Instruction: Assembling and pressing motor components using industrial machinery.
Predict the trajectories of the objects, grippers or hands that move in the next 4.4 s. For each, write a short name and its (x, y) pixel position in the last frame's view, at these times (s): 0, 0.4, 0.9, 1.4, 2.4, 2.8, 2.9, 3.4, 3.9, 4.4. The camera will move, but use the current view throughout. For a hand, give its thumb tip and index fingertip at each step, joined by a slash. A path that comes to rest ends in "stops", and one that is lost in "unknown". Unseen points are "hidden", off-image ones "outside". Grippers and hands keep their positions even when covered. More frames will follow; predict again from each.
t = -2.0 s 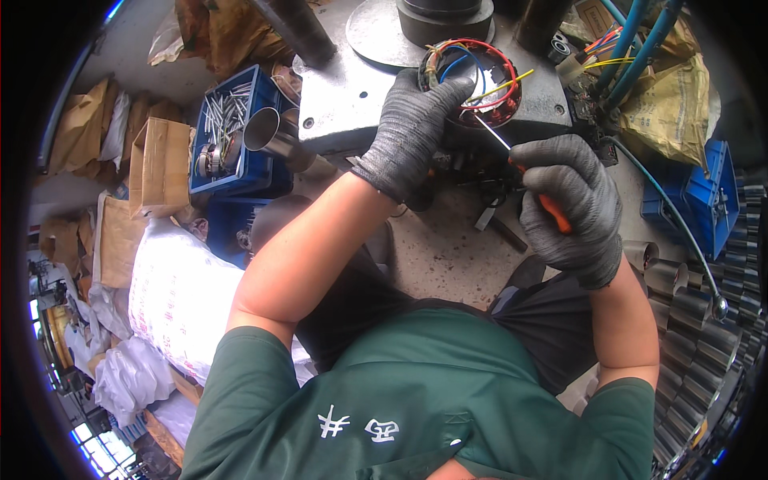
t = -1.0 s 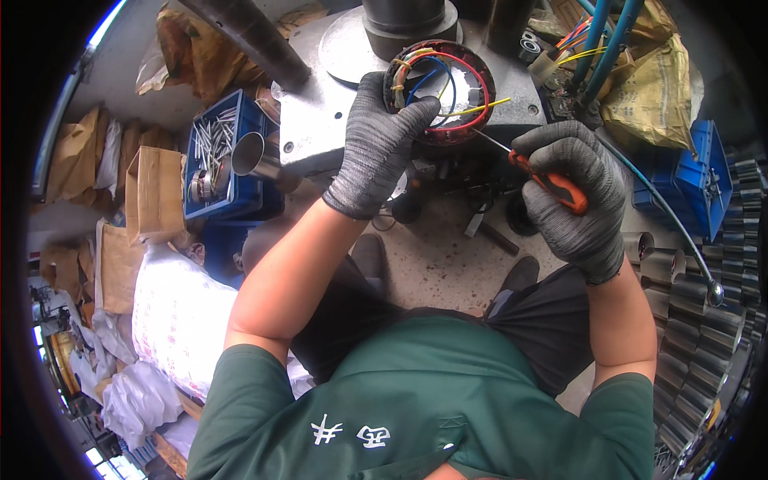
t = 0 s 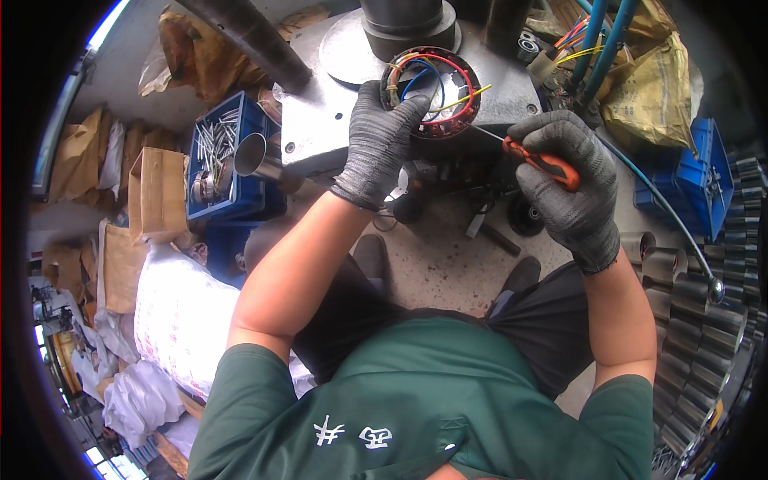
motor stator with colored wires: (430, 94) (432, 94) (455, 106) (450, 109) (455, 103) (424, 103) (428, 101) (420, 88) (424, 78) (476, 86)
orange-handled screwdriver: (528, 156) (517, 163) (525, 166) (546, 155) (544, 160) (482, 153) (485, 152) (533, 111) hidden hidden
left hand: (424, 97)/(411, 85) (425, 101)/(412, 86) (445, 118)/(424, 90) (442, 121)/(427, 94) (441, 115)/(432, 86) (413, 125)/(403, 98) (423, 125)/(408, 93) (420, 111)/(435, 98) (405, 107)/(419, 103) (455, 103)/(452, 79)
right hand: (529, 171)/(529, 147) (516, 173)/(521, 154) (522, 176)/(518, 156) (546, 168)/(548, 145) (542, 170)/(544, 150) (487, 170)/(491, 158) (492, 172)/(497, 161) (516, 129)/(534, 94) (510, 91)/(515, 58) (491, 119)/(528, 68)

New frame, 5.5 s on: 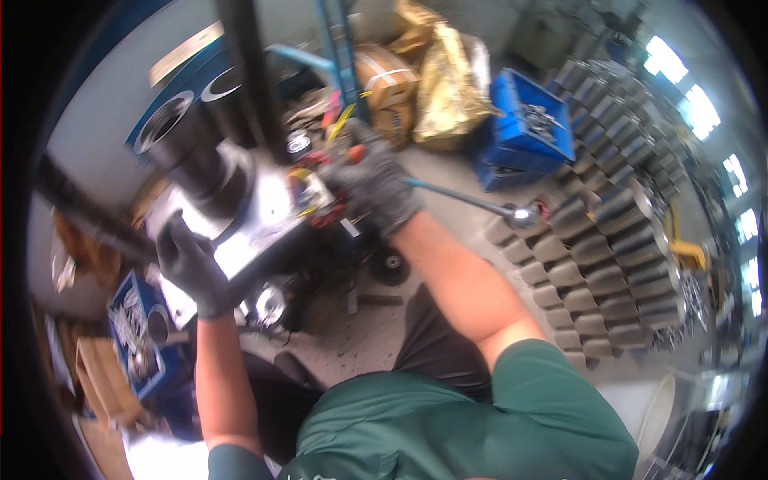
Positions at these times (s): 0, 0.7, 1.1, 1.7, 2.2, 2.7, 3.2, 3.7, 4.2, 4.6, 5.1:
motor stator with colored wires: (317, 196) (316, 203) (302, 238) (260, 223) (267, 225) (264, 229) (256, 227) (250, 228) (252, 231) (259, 232) (253, 236)
orange-handled screwdriver: (355, 154) (353, 170) (325, 193) (342, 206) (303, 235) (301, 240) (300, 243) (312, 203) (310, 214) (309, 213) (319, 228)
left hand: (175, 221)/(179, 212) (286, 218)/(260, 183) (282, 214)/(291, 197) (209, 209)/(236, 196) (212, 209)/(233, 195) (213, 211)/(228, 199) (204, 211)/(219, 200) (200, 212)/(213, 205) (208, 208)/(217, 203) (213, 210)/(225, 209) (222, 210)/(220, 200)
right hand: (330, 166)/(339, 129) (332, 186)/(331, 145) (309, 217)/(298, 180) (352, 145)/(329, 161) (304, 229)/(301, 217) (304, 237)/(299, 229) (315, 226)/(306, 224) (316, 201)/(307, 190) (310, 210)/(309, 202) (312, 205)/(310, 197) (306, 229)/(309, 224)

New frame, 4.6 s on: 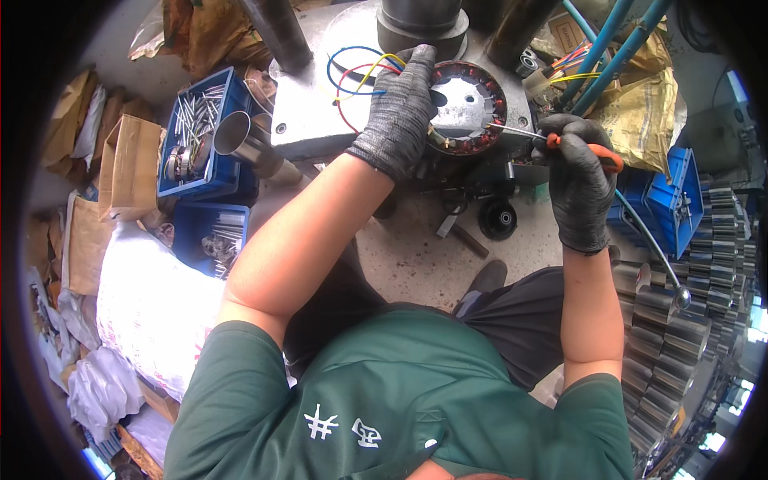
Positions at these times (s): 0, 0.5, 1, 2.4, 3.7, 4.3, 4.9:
motor stator with colored wires: (462, 108) (462, 108) (474, 111) (432, 91) (450, 106) (433, 111) (408, 125)
orange-handled screwdriver: (558, 142) (558, 163) (540, 159) (566, 109) hidden hidden (548, 85)
left hand: (431, 48)/(434, 59) (455, 57)/(447, 46) (477, 84)/(474, 60) (384, 30)/(398, 32) (391, 54)/(381, 13) (402, 58)/(402, 44) (394, 85)/(403, 63)
right hand: (570, 140)/(568, 130) (542, 151)/(550, 151) (520, 155)/(531, 148) (553, 109)/(568, 97) (503, 103)/(494, 82) (488, 105)/(477, 86) (528, 105)/(529, 75)

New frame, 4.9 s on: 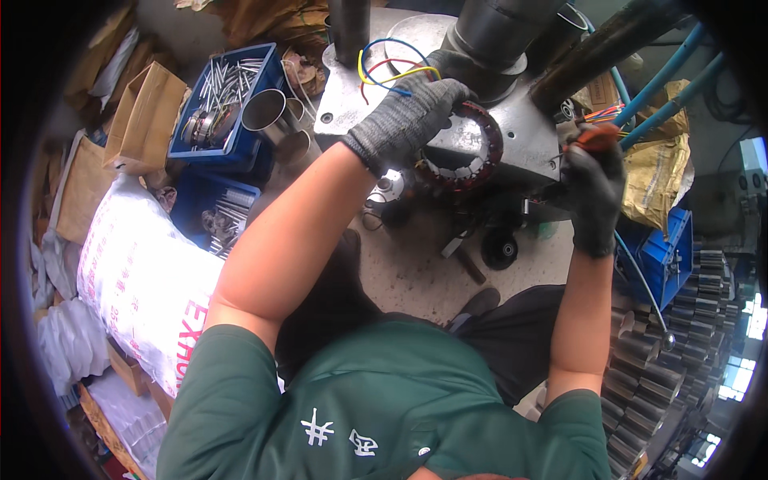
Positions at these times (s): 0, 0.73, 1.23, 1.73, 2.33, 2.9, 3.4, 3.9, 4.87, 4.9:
motor stator with colored wires: (458, 146) (463, 167) (452, 160) (436, 136) (452, 155) (395, 230) (430, 235) (452, 230) (506, 218) (509, 217)
orange-handled screwdriver: (588, 140) (551, 170) (592, 161) hidden hidden hidden hidden hidden (543, 119) (543, 119)
left hand: (456, 106)/(466, 88) (469, 128)/(481, 109) (463, 125)/(464, 123) (408, 61)/(420, 70) (463, 158)/(436, 123) (418, 232)/(407, 212) (440, 227)/(436, 201) (439, 219)/(443, 190) (464, 241)/(476, 149) (460, 246)/(486, 158)
right hand: (567, 154)/(574, 128) (531, 173)/(547, 158) (582, 159)/(596, 150) (510, 127)/(510, 115) (335, 88)/(322, 70) (278, 130)/(256, 110) (294, 183)/(265, 157) (275, 250)/(240, 220) (529, 202)/(493, 175) (533, 198)/(493, 175)

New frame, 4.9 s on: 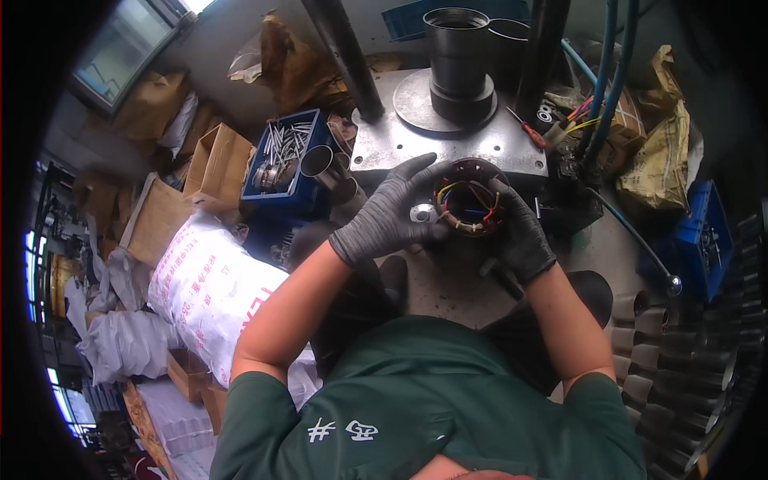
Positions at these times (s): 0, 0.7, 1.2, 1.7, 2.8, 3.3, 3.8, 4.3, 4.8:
motor stator with colored wires: (470, 197) (480, 29) (455, 9) stops
shiny steel motor sleeve: (324, 168) (324, 168) (324, 168) (324, 168) (316, 168) (326, 174) (305, 90) outside outside
press lever with ball knob: (632, 232) (632, 232) (632, 232) (632, 232) (632, 232) (625, 222) (639, 168) (635, 162) (634, 165)
left hand: (443, 227)/(447, 161) (473, 66)/(455, 36) (457, 30)/(439, 15) (460, 33)/(442, 16) (332, 175)/(317, 164) (325, 174)/(315, 178) (258, 119)/(265, 116) outside outside
right hand: (493, 182)/(467, 176) (528, 167)/(499, 175) (505, 179)/(489, 181) (503, 182)/(487, 183) (553, 215)/(542, 199) (670, 258)/(672, 237) (683, 108)/(684, 97) (655, 85)/(663, 99) (654, 93)/(663, 100)

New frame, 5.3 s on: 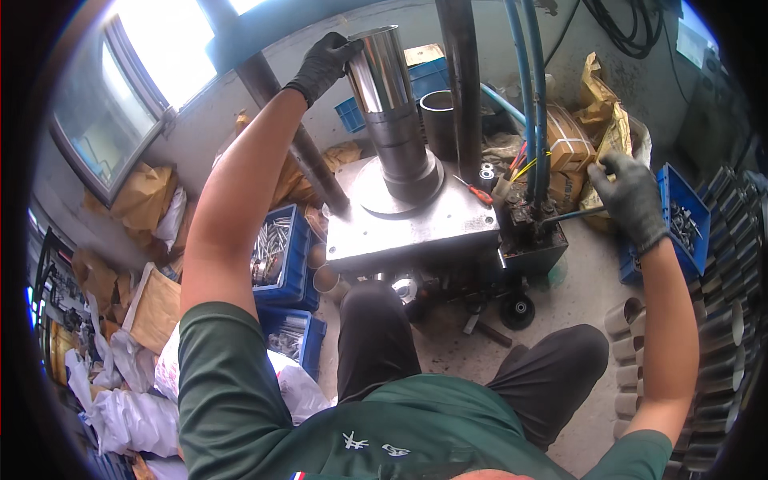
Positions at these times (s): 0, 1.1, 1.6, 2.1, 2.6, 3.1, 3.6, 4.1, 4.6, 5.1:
shiny steel motor sleeve: (378, 71) (347, 208) (345, 217) (314, 241) (313, 226) (338, 223) (351, 226) stops
press lever with ball knob: (578, 214) (586, 247) stops
short metal rod: (500, 258) (500, 258) (500, 258) (500, 258) (500, 258) (500, 258) (500, 258) (519, 256) (409, 256) (400, 235)
left hand: (361, 44)/(353, 52) (301, 234)/(323, 230) (327, 231)/(337, 221) (283, 209)/(289, 209) (276, 218)/(276, 216) (281, 208)/(289, 208) (306, 198)/(311, 202) (326, 192)/(331, 195) (339, 180)/(338, 190) (339, 179)/(340, 188)
right hand: (595, 170)/(604, 166) (427, 265)/(396, 262) (379, 253)/(364, 253) (348, 270)/(356, 242) (424, 316)/(426, 312) (463, 340)/(464, 334) (511, 267)/(505, 267) (518, 277)/(513, 271) (406, 276)/(414, 275) (391, 258)/(399, 267)

